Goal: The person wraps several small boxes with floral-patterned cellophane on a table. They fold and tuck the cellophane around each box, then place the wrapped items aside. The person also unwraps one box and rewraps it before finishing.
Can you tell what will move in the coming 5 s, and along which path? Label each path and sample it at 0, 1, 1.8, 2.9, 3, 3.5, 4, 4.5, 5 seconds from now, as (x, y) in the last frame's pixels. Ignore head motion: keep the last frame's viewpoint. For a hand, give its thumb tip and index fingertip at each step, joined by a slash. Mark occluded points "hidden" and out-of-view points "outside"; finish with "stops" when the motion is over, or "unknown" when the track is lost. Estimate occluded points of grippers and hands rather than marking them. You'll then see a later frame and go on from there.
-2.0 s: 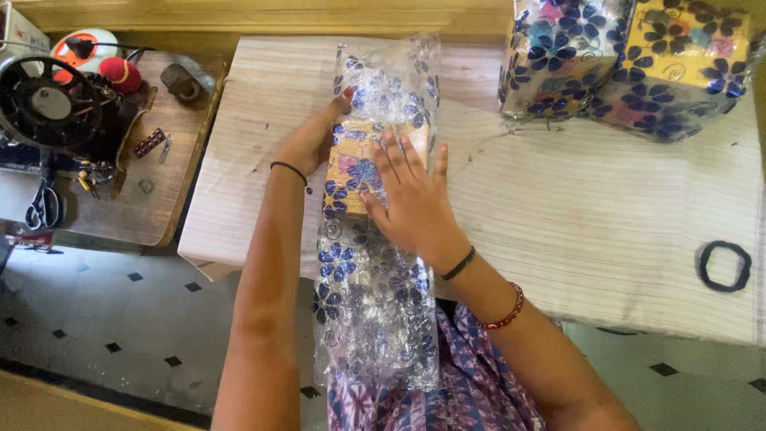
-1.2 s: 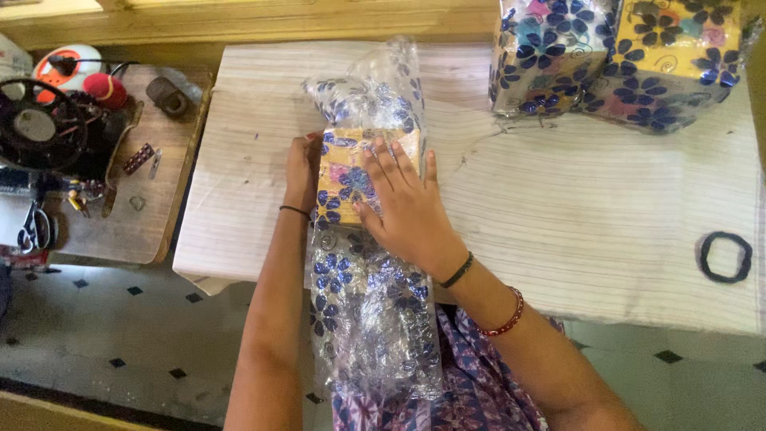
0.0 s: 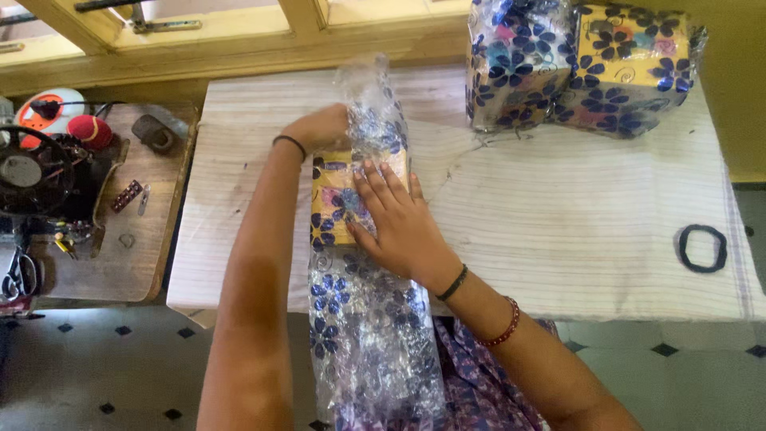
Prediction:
floral cellophane sheet: (367, 254) (371, 256) (370, 259) (373, 262) (372, 262) (374, 264) (374, 259) (374, 263) (381, 277)
left hand: (354, 129)/(351, 130) (369, 129)/(361, 134) (364, 140)/(329, 115) (400, 150)/(383, 147) (401, 156)/(386, 146) (402, 158)/(383, 152) (400, 162)/(379, 155) (382, 143)/(370, 123) (355, 118)/(332, 88)
right hand: (352, 224)/(359, 174) (356, 229)/(364, 177) (356, 229)/(365, 178) (356, 229)/(369, 179) (355, 235)/(369, 182) (424, 143)/(416, 140) (384, 132)/(381, 139) (379, 147)/(378, 140) (380, 146)/(371, 148)

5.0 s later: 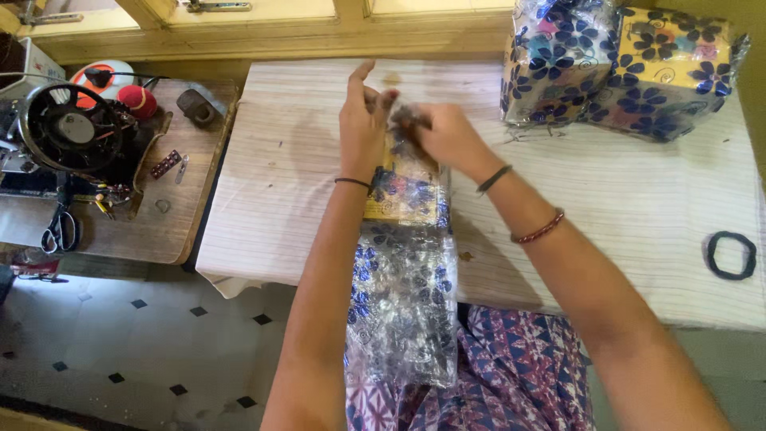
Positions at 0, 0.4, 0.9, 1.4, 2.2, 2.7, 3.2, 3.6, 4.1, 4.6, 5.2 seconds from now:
floral cellophane sheet: (402, 249) (405, 256) (405, 258) (399, 255) (399, 256) (394, 254) (391, 253) (393, 243) (390, 204) (392, 197) (392, 194)
left hand: (393, 93)/(374, 65) (347, 82)/(370, 87) (389, 96)/(394, 108) (411, 149)/(394, 142) (431, 173)/(424, 124) (420, 168)/(431, 143) (417, 167)/(426, 142) (417, 168)/(425, 142) (412, 166)/(424, 140) (397, 155)/(405, 115) (332, 187)/(331, 150)
right hand: (413, 124)/(404, 125) (400, 153)/(387, 140) (388, 166)/(394, 162) (463, 189)/(448, 185) (385, 241)/(387, 205) (430, 308)/(410, 299) (418, 302)/(400, 279) (411, 266)/(409, 247) (408, 192)/(420, 180) (406, 173)/(413, 161) (413, 166)/(413, 159)

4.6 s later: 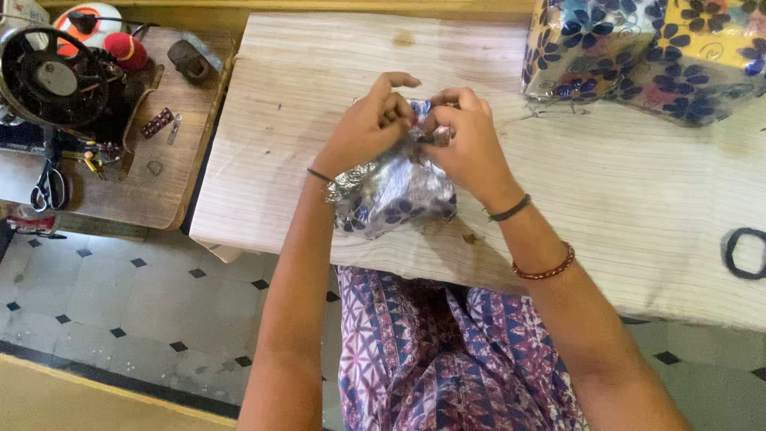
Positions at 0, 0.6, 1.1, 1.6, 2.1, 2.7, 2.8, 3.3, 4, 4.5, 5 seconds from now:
left hand: (405, 125)/(417, 81) (334, 158)/(334, 116) (345, 218)/(341, 216) (388, 212)/(380, 177) (392, 161)/(383, 148) (387, 147)/(396, 122) (387, 146)/(397, 121) (384, 144)/(384, 131) (383, 137)/(384, 114) (389, 143)/(385, 129) (390, 142)/(391, 130)
right hand: (414, 147)/(423, 134) (422, 138)/(423, 131) (423, 141)/(419, 132) (417, 144)/(416, 134) (420, 139)/(419, 132) (424, 147)/(424, 141) (427, 155)/(424, 146) (409, 152)/(399, 126) (394, 123)/(405, 117) (408, 111)/(425, 95) (428, 155)/(421, 144)

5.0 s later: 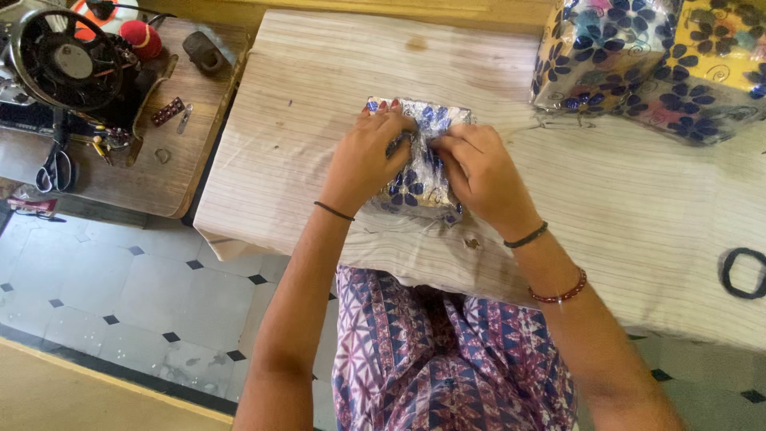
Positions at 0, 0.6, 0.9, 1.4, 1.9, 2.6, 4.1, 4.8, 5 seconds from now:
yellow soup bowl box: (414, 157) (412, 157) (390, 161) (370, 186) (358, 186) (429, 101) (434, 97) (435, 96) (404, 97)
floral cellophane sheet: (414, 160) (412, 161) (390, 165) (371, 190) (359, 190) (434, 104) (436, 100) (436, 99) (409, 98)
yellow soup bowl box: (598, 55) (598, 55) (598, 55) (598, 55) (598, 55) (598, 55) (598, 55) (587, 48) (584, 48)
floral cellophane sheet: (600, 51) (600, 51) (600, 51) (600, 51) (600, 51) (600, 51) (600, 51) (595, 26) (591, 27)
left hand: (405, 142)/(407, 130) (401, 141)/(412, 121) (371, 142)/(381, 122) (352, 161)/(365, 140) (347, 133)/(361, 121) (400, 162)/(376, 131) (575, 183)/(590, 153) (530, 118)/(489, 77) (501, 100)/(459, 68)
right hand: (443, 157)/(437, 146) (461, 158)/(433, 142) (426, 171)/(402, 144) (398, 199)/(368, 194) (394, 221)/(380, 180) (471, 89)/(480, 94) (572, 106)/(568, 106) (601, 106)/(625, 84) (592, 110)/(618, 90)

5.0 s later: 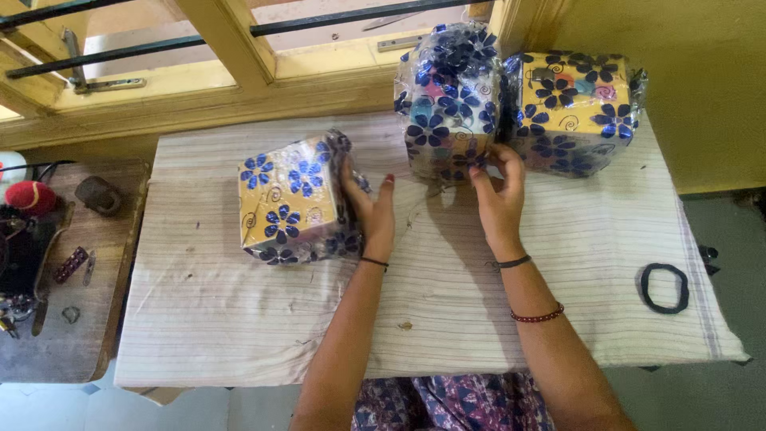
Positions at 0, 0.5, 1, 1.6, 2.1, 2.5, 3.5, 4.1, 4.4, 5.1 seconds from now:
yellow soup bowl box: (450, 119) (417, 118) (417, 116) (420, 117) (417, 118) (415, 130) (422, 146) (429, 162) (437, 172) (451, 166)
floral cellophane sheet: (449, 102) (415, 102) (417, 100) (420, 101) (417, 102) (418, 113) (445, 110) (416, 134) (420, 148) (383, 134)
left hand: (393, 176)/(348, 155) (361, 168)/(331, 153) (419, 184)/(355, 151) (385, 175)/(348, 157) (376, 172)/(358, 156) (370, 174)/(353, 158) (377, 173)/(376, 164) (345, 179)/(356, 172) (343, 175)/(336, 160) (315, 195)/(297, 179)
right hand: (473, 170)/(490, 148) (457, 176)/(458, 162) (433, 208)/(462, 151) (457, 185)/(478, 155) (466, 175)/(471, 159) (469, 185)/(456, 182) (449, 187)/(483, 150) (504, 170)/(496, 163) (493, 165)/(487, 147) (509, 163)/(501, 148)

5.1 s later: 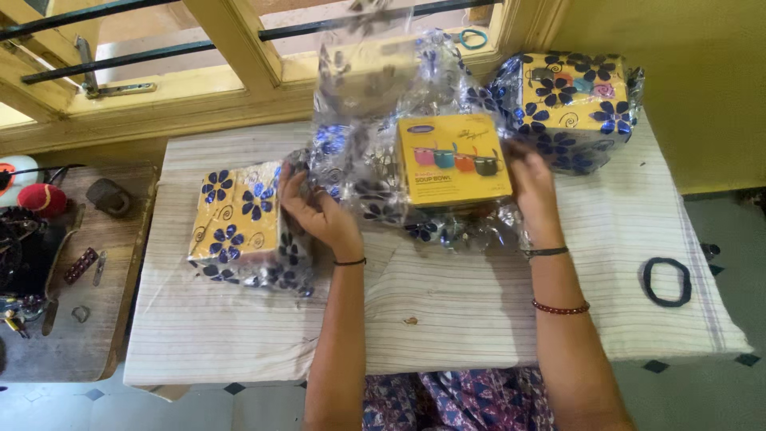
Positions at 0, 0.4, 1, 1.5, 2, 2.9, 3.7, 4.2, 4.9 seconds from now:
yellow soup bowl box: (454, 164) (438, 170) (449, 164) (461, 171) (432, 166) (444, 161) (440, 165) (442, 172) (429, 179)
floral cellophane sheet: (389, 132) (359, 178) stops
left hand: (322, 193)/(304, 177) (468, 253)/(472, 247) (405, 195)/(387, 185) (305, 197)/(315, 179) (402, 190)/(376, 162) (418, 204)/(383, 157) (390, 191)/(377, 153) (413, 201)/(371, 153) (385, 201)/(366, 151)
right hand: (511, 159)/(503, 145) (494, 160)/(484, 156) (495, 161)/(494, 154) (515, 162)/(502, 155) (491, 165)/(482, 155) (475, 174)/(483, 144) (474, 181)/(484, 141) (503, 166)/(485, 141) (476, 181)/(468, 158)

